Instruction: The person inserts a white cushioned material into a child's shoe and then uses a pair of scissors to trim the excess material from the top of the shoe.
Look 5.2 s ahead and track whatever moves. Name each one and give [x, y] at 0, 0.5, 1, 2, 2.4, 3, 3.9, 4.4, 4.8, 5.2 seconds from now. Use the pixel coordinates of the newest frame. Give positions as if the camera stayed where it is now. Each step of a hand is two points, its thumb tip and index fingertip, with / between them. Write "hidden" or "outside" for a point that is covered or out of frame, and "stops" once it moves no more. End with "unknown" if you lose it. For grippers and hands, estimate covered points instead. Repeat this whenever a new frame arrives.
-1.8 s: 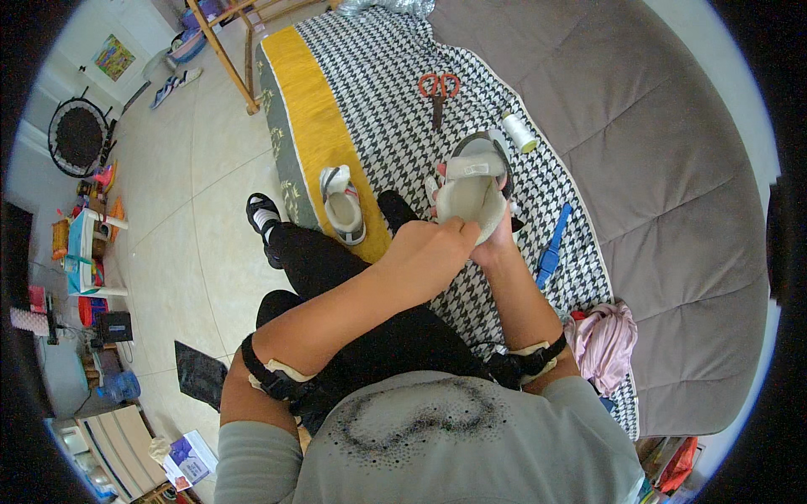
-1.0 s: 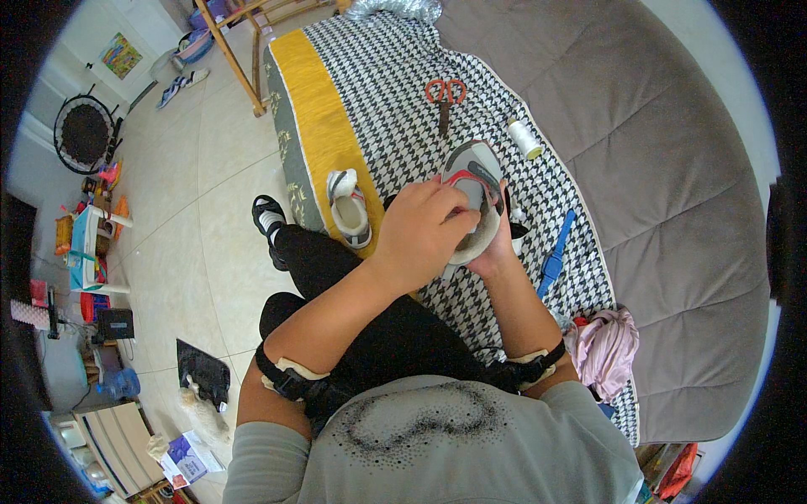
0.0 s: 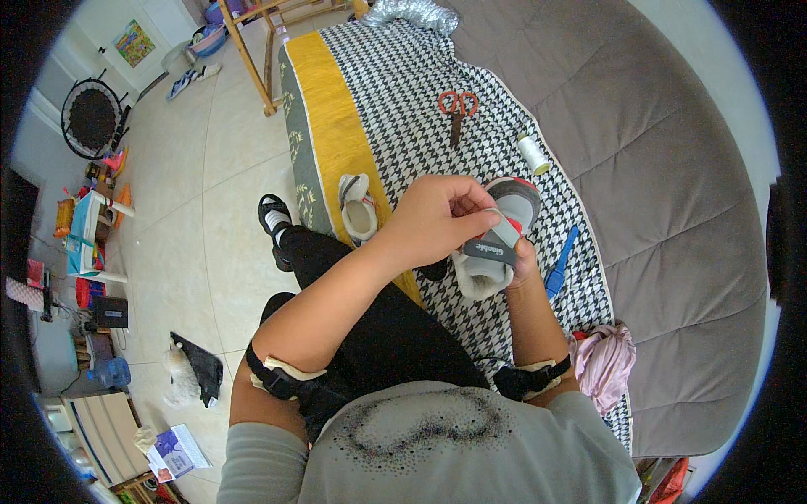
gray and red child's sneaker: [497, 237] [526, 240] [527, 240] [528, 241] [532, 243] [497, 229] [480, 202] [468, 231] [481, 203] [496, 206]
left hand: [493, 221]/[490, 215] [515, 220]/[510, 222] [510, 227]/[502, 228] [485, 257]/[484, 254] [490, 257]/[486, 257] [467, 230]/[462, 237] [475, 289]/[475, 278] [452, 217]/[446, 221] [469, 266]/[461, 254] [470, 243]/[465, 214]
right hand: [519, 242]/[474, 211] [561, 252]/[497, 197] [558, 251]/[507, 192] [550, 262]/[513, 189] [557, 266]/[517, 191] [525, 234]/[481, 184] [488, 232]/[476, 175] [476, 261]/[463, 183] [471, 233]/[504, 170] [484, 222]/[521, 228]

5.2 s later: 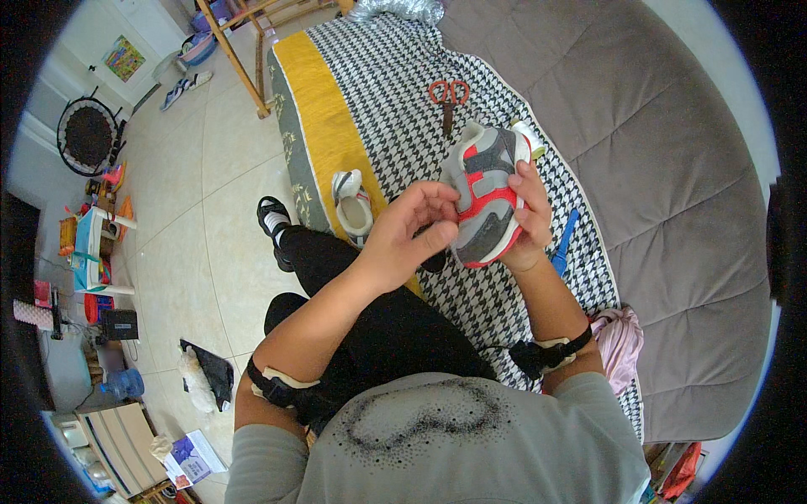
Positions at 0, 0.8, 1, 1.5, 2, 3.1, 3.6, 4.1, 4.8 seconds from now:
gray and red child's sneaker: [487, 193] [398, 198] [400, 205] [376, 238] [335, 254] [347, 249] [428, 213] [456, 195] [456, 204]
orange-handled scissors: [449, 106] [449, 106] [449, 106] [449, 106] [449, 106] [449, 106] [449, 106] [449, 106] [425, 100]
left hand: [460, 232]/[455, 203] [383, 205]/[381, 210] [382, 223]/[377, 222] [352, 244]/[355, 243] [333, 256]/[329, 258] [341, 253]/[335, 253] [421, 217]/[419, 211] [426, 134]/[429, 126] [424, 132]/[431, 129]
right hand: [475, 210]/[512, 214] [456, 195]/[469, 155] [400, 208]/[396, 179] [379, 231]/[400, 173] [344, 252]/[342, 243] [355, 242]/[356, 229] [440, 215]/[451, 195] [463, 201]/[480, 191] [469, 215]/[490, 205]

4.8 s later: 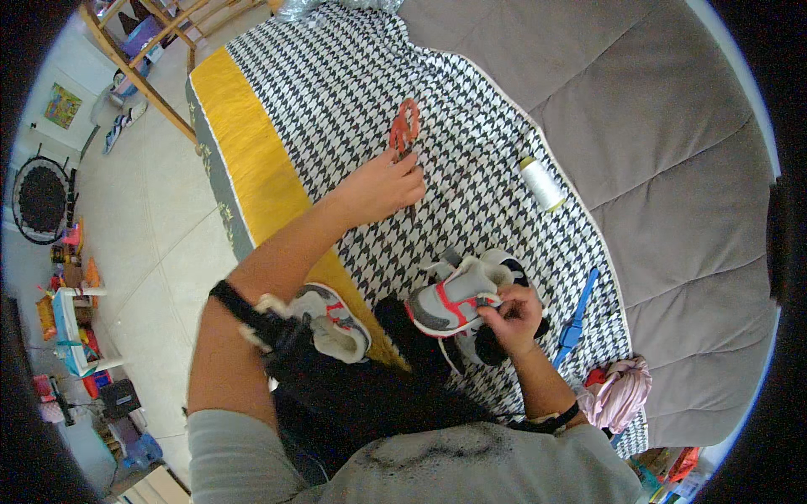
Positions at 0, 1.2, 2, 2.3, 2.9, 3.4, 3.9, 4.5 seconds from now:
gray and red child's sneaker: [459, 297] [432, 327] [286, 496] [288, 503] [275, 503] outside outside [244, 503]
orange-handled scissors: [402, 146] [236, 265] outside outside outside outside outside outside
left hand: [404, 194]/[413, 186] [239, 290]/[229, 288] [264, 497]/outside [259, 498]/outside outside/[224, 480] outside/[209, 495] outside/[199, 500] outside
right hand: [477, 312]/[502, 296] [455, 328]/[488, 322] [289, 489]/[299, 497] [298, 497]/outside outside outside outside outside/[269, 491]

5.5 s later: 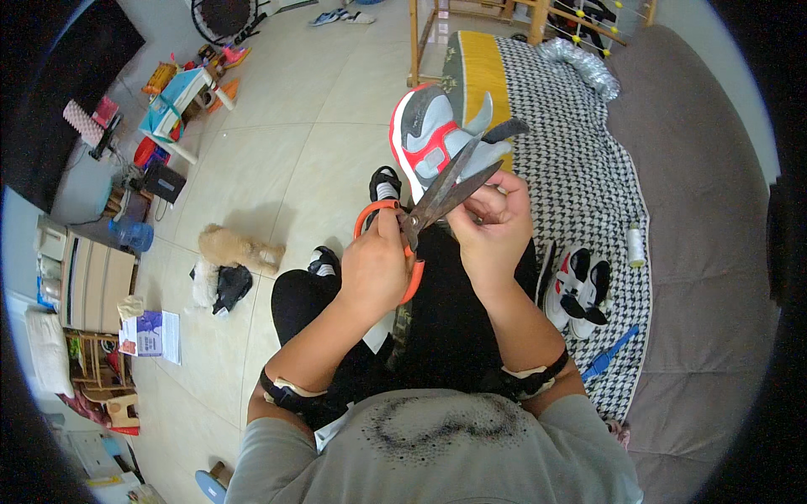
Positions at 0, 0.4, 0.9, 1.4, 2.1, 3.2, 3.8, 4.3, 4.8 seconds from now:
gray and red child's sneaker: [435, 147] [357, 144] [322, 149] [329, 153] [330, 153] [344, 147] [329, 170] [318, 170] [349, 185]
orange-handled scissors: [414, 222] [361, 201] [339, 197] [343, 199] [344, 199] [309, 190] [307, 174] [305, 176] [330, 183]
left hand: [404, 251]/[393, 220] [359, 225]/[343, 203] [338, 216]/[324, 198] [340, 218]/[328, 200] [341, 219]/[329, 203] [321, 198]/[335, 185] [334, 186]/[334, 170] [314, 188]/[336, 165] [325, 183]/[355, 176]
right hand: [446, 200]/[480, 175] [374, 172]/[391, 150] [336, 164]/[351, 145] [342, 167]/[355, 149] [344, 166]/[356, 147] [359, 155]/[376, 137] [347, 165]/[357, 155] [328, 172]/[323, 159] [353, 150]/[365, 133]

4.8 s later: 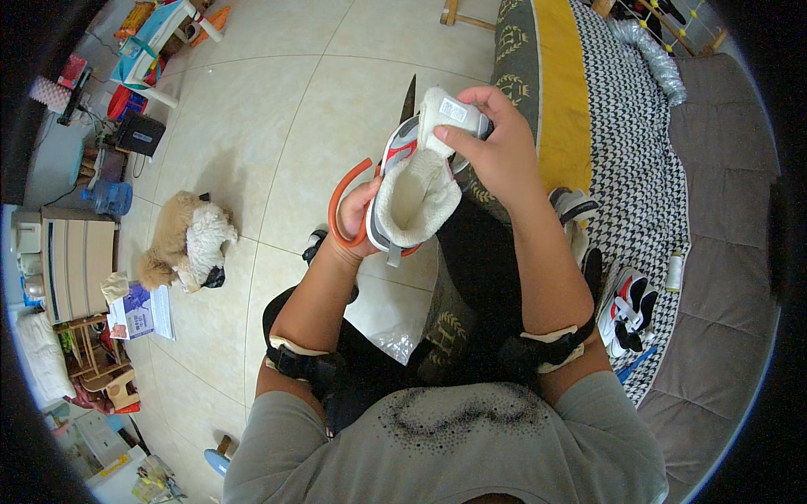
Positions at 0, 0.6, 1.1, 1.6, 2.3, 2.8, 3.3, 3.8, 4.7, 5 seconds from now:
gray and red child's sneaker: [416, 176] [415, 174] [420, 179] [418, 177] [427, 178] [420, 174] [328, 141] [357, 153] [376, 156] [381, 157]
orange-handled scissors: [385, 170] [388, 181] [390, 174] [386, 172] [388, 170] [380, 167] [297, 163] [312, 162] [333, 161] [337, 162]
left hand: [380, 173]/[421, 160] [382, 167]/[419, 165] [397, 175]/[428, 164] [395, 175]/[421, 162] [414, 182]/[427, 167] [403, 178]/[418, 162] [326, 156]/[328, 140] [334, 176]/[345, 142] [357, 177]/[364, 144] [367, 179]/[377, 150]
right hand: [440, 132]/[457, 105] [453, 138]/[451, 131] [447, 149]/[446, 146] [437, 154]/[446, 150] [448, 151]/[455, 151] [464, 107]/[480, 109] [396, 158]/[409, 152] [402, 118]/[409, 98] [432, 120]/[443, 108] [426, 117]/[442, 105]

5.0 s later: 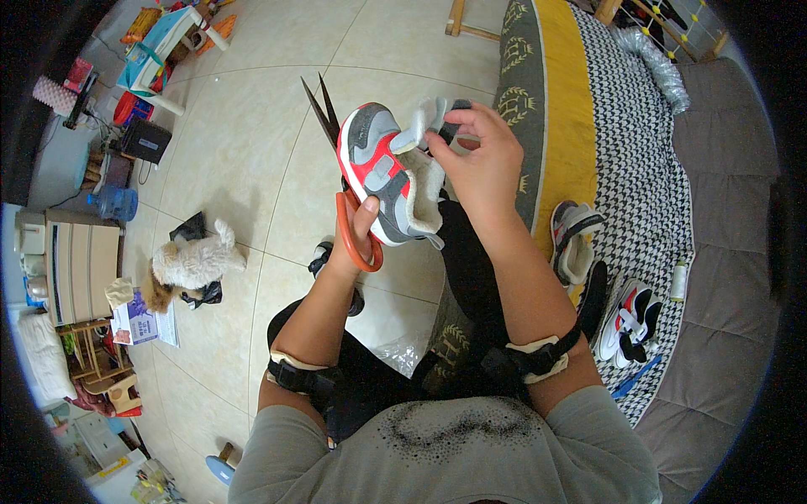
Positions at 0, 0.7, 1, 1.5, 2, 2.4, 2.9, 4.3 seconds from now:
gray and red child's sneaker: [390, 174] [386, 173] [384, 173] [380, 170] [389, 178] [471, 248] [539, 364] [547, 363]
orange-handled scissors: [345, 178] [342, 176] [343, 176] [342, 174] [370, 194] [276, 204] [538, 343] [541, 330]
left hand: [375, 196]/[385, 166] [360, 187]/[378, 155] [342, 184]/[385, 159] [338, 172]/[376, 153] [365, 172]/[406, 160] [373, 225]/[352, 185] [540, 364]/[544, 353] [555, 344]/[553, 333]
right hand: [434, 134]/[451, 122] [455, 116]/[459, 113] [453, 119]/[458, 114] [440, 133]/[432, 115] [440, 153]/[435, 145] [530, 221]/[530, 210] [568, 347]/[563, 342] [569, 352]/[568, 345]

